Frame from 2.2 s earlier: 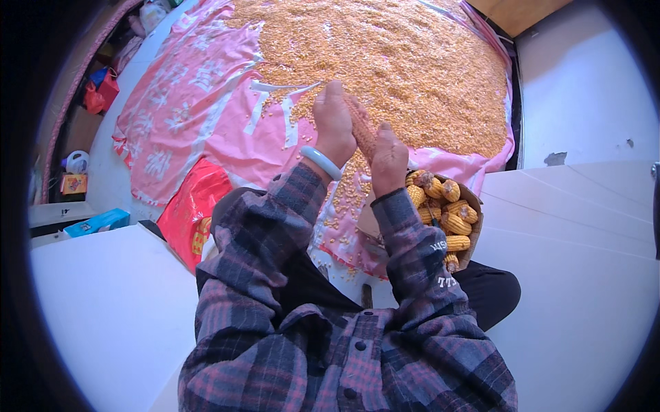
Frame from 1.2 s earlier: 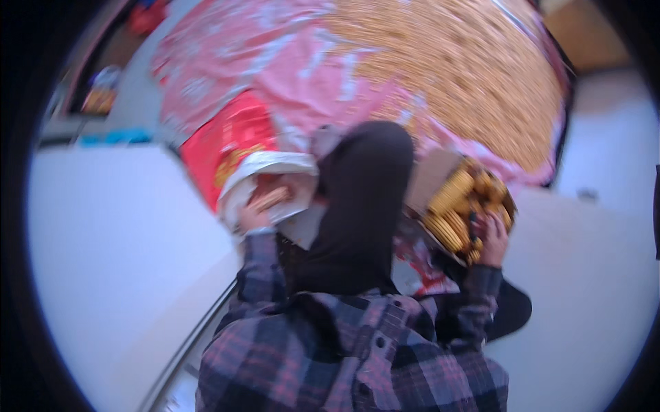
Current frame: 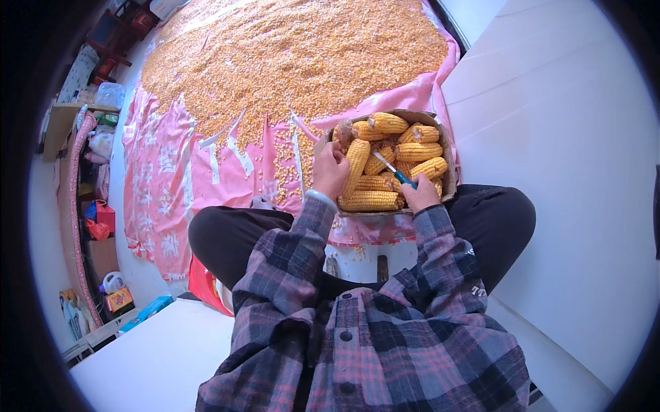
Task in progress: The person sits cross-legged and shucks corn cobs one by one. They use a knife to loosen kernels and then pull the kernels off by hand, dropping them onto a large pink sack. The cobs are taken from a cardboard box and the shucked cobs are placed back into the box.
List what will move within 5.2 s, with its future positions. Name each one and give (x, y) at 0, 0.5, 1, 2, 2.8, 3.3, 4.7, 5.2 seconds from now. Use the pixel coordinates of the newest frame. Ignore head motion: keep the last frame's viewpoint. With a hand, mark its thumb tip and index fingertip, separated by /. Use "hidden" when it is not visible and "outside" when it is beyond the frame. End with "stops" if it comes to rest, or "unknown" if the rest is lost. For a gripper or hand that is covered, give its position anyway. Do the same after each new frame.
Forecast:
teal-handled screwdriver: (396, 172) (403, 164) (425, 157) (402, 217) (405, 226) (409, 215) (394, 209) (397, 214)
yellow ear of corn: (354, 166) (364, 161) (370, 172) (367, 183) (370, 183) (370, 185) (371, 182) (365, 182)
left hand: (351, 160)/(337, 156) (364, 177)/(351, 161) (359, 183)/(360, 165) (349, 170)/(366, 167) (345, 170)/(370, 169) (350, 172)/(369, 169) (346, 168)/(373, 169) (353, 168)/(376, 163)
right hand: (399, 184)/(410, 185) (406, 178)/(407, 178) (414, 163)/(414, 162) (402, 229)/(408, 213) (406, 238)/(406, 217) (411, 223)/(410, 208) (392, 220)/(389, 207) (379, 167)/(380, 165)

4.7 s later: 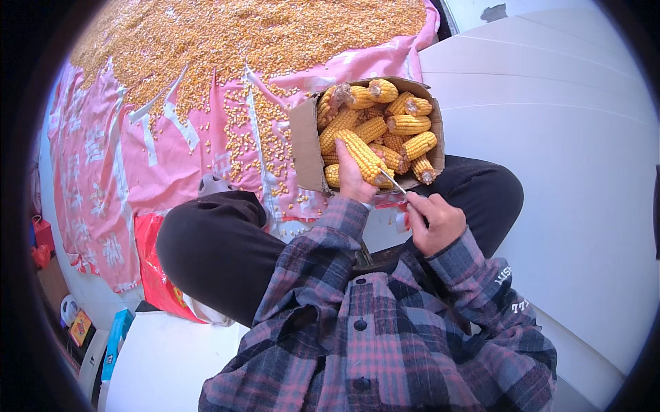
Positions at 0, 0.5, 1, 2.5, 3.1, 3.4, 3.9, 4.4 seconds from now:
teal-handled screwdriver: (407, 196) (412, 203) (417, 210) (420, 190) (410, 196) (412, 196) (404, 189) hidden
yellow ear of corn: (363, 158) (356, 156) (360, 157) (364, 159) (360, 156) (361, 153) (359, 154) (350, 147)
right hand: (410, 210)/(408, 196) (380, 143)/(379, 140) (424, 225)/(424, 210) (434, 198)/(427, 190) (416, 216)/(417, 204) (415, 214)/(415, 203) (409, 208)/(411, 198) (369, 155)/(371, 152)

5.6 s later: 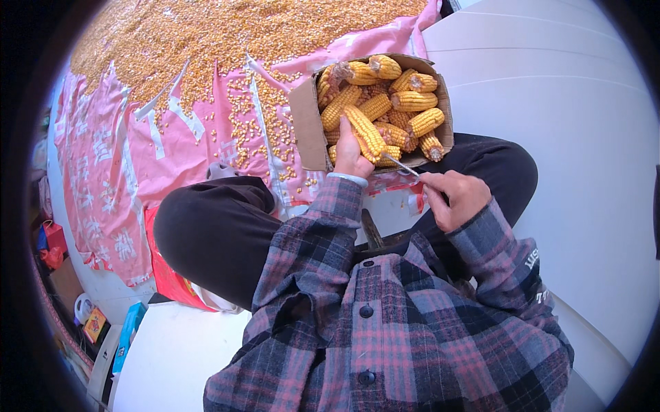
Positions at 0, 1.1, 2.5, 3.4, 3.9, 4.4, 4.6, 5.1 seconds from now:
teal-handled screwdriver: (420, 177) (419, 185) hidden (416, 183) (405, 178) (412, 177) (428, 169) (406, 168)
right hand: (426, 190)/(423, 183) (428, 200)/(424, 183) (373, 134)/(377, 134) (425, 197)/(423, 186) (414, 200)/(412, 184) (417, 197)/(415, 181) (434, 170)/(430, 169) (413, 186)/(411, 172)

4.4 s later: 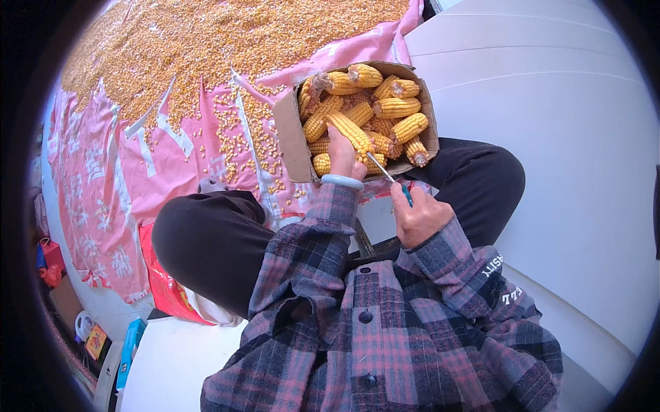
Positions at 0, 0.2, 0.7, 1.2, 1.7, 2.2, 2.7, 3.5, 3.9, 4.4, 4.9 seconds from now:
teal-handled screwdriver: (397, 184) (413, 175) (391, 176) (381, 163) (391, 163) (401, 162) (403, 188) (398, 167) (393, 182) (399, 179) (400, 163)
right hand: (403, 204)/(400, 188) (419, 176)/(415, 175) (399, 193)/(396, 180) (385, 178)/(388, 171) (363, 152)/(366, 143) (408, 171)/(406, 163) (410, 200)/(408, 190) (404, 168)/(401, 167) (400, 199)/(398, 184) (407, 193)/(405, 180) (405, 168)/(406, 162)

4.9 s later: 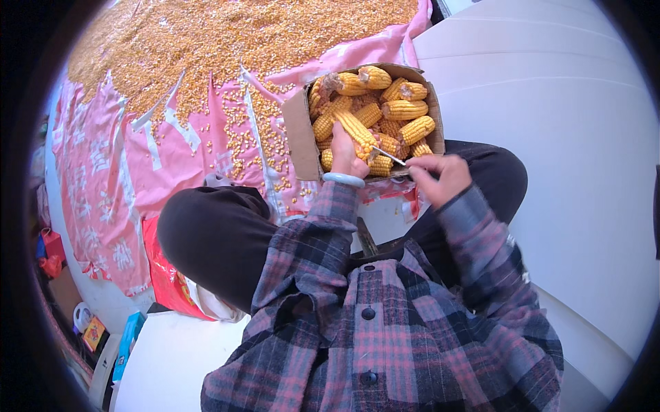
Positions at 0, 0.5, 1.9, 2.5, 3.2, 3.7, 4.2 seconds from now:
teal-handled screwdriver: (406, 165) (398, 175) (402, 170) (388, 160) (399, 162) (410, 189) (414, 167)
right hand: (412, 169)/(412, 163) (404, 192)/(402, 178) (409, 185)/(411, 177) (393, 182)/(391, 166) (405, 172)/(404, 161) (415, 204)/(414, 193) (421, 171)/(417, 168)

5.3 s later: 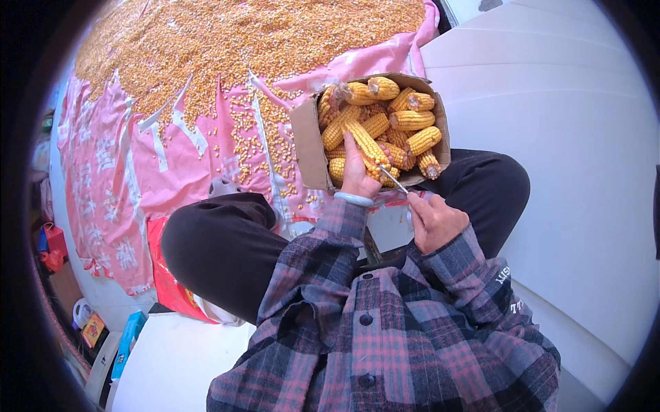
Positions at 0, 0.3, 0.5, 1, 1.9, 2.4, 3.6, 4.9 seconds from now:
teal-handled screwdriver: (408, 194) (408, 192) (405, 190) (383, 158) (416, 195) (414, 184) (410, 186) (390, 155)
right hand: (416, 212)/(414, 198) (415, 213)/(413, 196) (411, 213)/(410, 193) (389, 175)/(388, 162) (423, 208)/(422, 197) (421, 189)/(420, 186) (417, 205)/(415, 189) (387, 171)/(392, 166)

